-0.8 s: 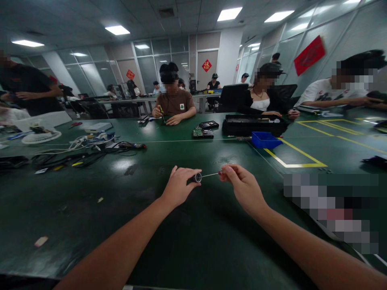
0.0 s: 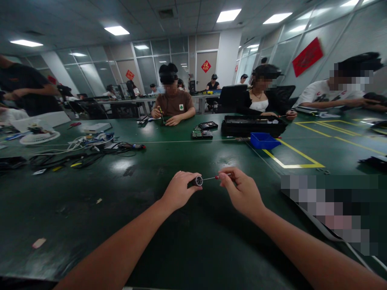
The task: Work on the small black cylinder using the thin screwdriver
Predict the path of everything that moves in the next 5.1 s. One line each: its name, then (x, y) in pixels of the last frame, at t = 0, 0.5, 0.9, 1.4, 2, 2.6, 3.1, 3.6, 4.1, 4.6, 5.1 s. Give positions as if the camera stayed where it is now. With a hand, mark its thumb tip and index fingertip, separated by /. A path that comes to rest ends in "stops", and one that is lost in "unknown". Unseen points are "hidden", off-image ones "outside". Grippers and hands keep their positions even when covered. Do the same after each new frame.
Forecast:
small black cylinder with silver rim: (197, 181) (196, 181) (194, 178) (191, 176) (192, 175) (194, 178) (196, 181) (194, 179) (194, 178) (192, 176) (194, 179)
left hand: (201, 187)/(202, 178) (201, 187)/(202, 181) (199, 183)/(200, 174) (194, 181)/(197, 171) (195, 180)/(197, 170) (198, 184)/(199, 173) (200, 186)/(201, 175) (199, 185)/(199, 174) (196, 183)/(199, 174) (198, 182)/(198, 171) (199, 185)/(200, 174)
right hand: (220, 175)/(216, 176) (220, 177)/(214, 169) (221, 171)/(218, 169) (225, 166)/(221, 169) (222, 170)/(217, 171) (219, 173)/(217, 175) (219, 176)/(214, 178) (219, 175)/(217, 171) (227, 165)/(222, 169) (223, 170)/(218, 172) (219, 172)/(217, 174)

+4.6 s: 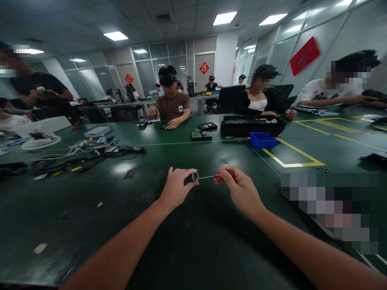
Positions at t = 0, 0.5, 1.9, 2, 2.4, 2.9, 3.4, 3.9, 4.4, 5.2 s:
right hand: (222, 171)/(217, 173) (219, 173)/(217, 175) (224, 172)/(216, 172) (223, 172)/(215, 175) (223, 173)/(216, 175) (226, 164)/(224, 171) (225, 167)/(219, 171) (220, 173)/(216, 173) (224, 166)/(220, 171) (222, 169)/(218, 172)

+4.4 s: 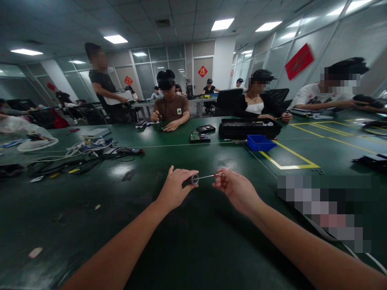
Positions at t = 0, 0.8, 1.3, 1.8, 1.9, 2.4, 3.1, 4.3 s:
small black cylinder with silver rim: (192, 180) (192, 182) (191, 184) (192, 183) (192, 182) (191, 181) (190, 181) (199, 184)
right hand: (221, 167)/(218, 173) (219, 170)/(216, 174) (219, 175)/(213, 178) (217, 175)/(215, 171) (218, 172)/(216, 172) (221, 169)/(218, 173) (218, 171)/(215, 174) (230, 168)/(226, 167)

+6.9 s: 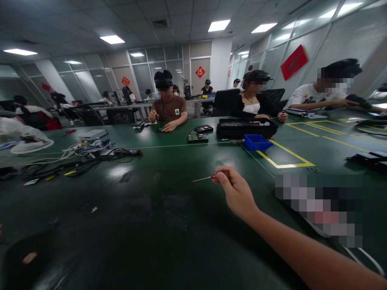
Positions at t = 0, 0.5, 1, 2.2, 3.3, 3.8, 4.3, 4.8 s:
thin red-handled screwdriver: (210, 177) (210, 178) (210, 177) (211, 180) (206, 188) (209, 183) (210, 184) (213, 178)
right hand: (218, 173)/(214, 172) (218, 173)/(214, 172) (219, 173)/(215, 172) (217, 177)/(213, 175) (206, 197)/(205, 189) (215, 180)/(209, 183) (215, 178)/(211, 179) (222, 167)/(219, 172)

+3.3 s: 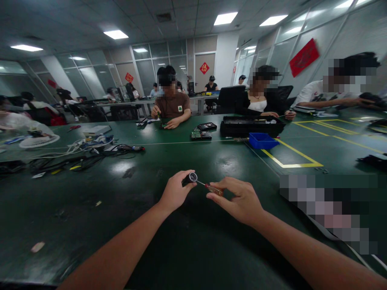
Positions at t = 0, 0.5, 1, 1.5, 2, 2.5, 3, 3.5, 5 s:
small black cylinder with silver rim: (190, 179) (192, 180) stops
thin red-handled screwdriver: (209, 186) (212, 181) (214, 182) (217, 176) (215, 176) (214, 178) (216, 180) (214, 178) (216, 176)
left hand: (194, 183)/(196, 172) (195, 186)/(199, 173) (197, 188)/(200, 176) (198, 186)/(201, 174) (197, 185)/(199, 173) (198, 187)/(200, 174) (200, 190)/(202, 177) (198, 187)/(199, 174) (197, 188)/(199, 176)
right hand: (208, 195)/(208, 187) (218, 178)/(212, 181) (219, 176)/(215, 177) (226, 165)/(223, 170) (221, 171)/(217, 173) (218, 174)/(218, 178) (220, 174)/(215, 173) (218, 175)/(218, 170) (224, 171)/(220, 172)

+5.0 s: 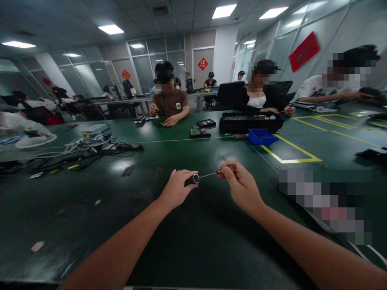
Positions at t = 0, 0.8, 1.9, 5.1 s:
small black cylinder with silver rim: (193, 180) (183, 167) hidden hidden
left hand: (196, 185)/(199, 173) (188, 171)/(187, 163) (168, 162)/(170, 163) unknown

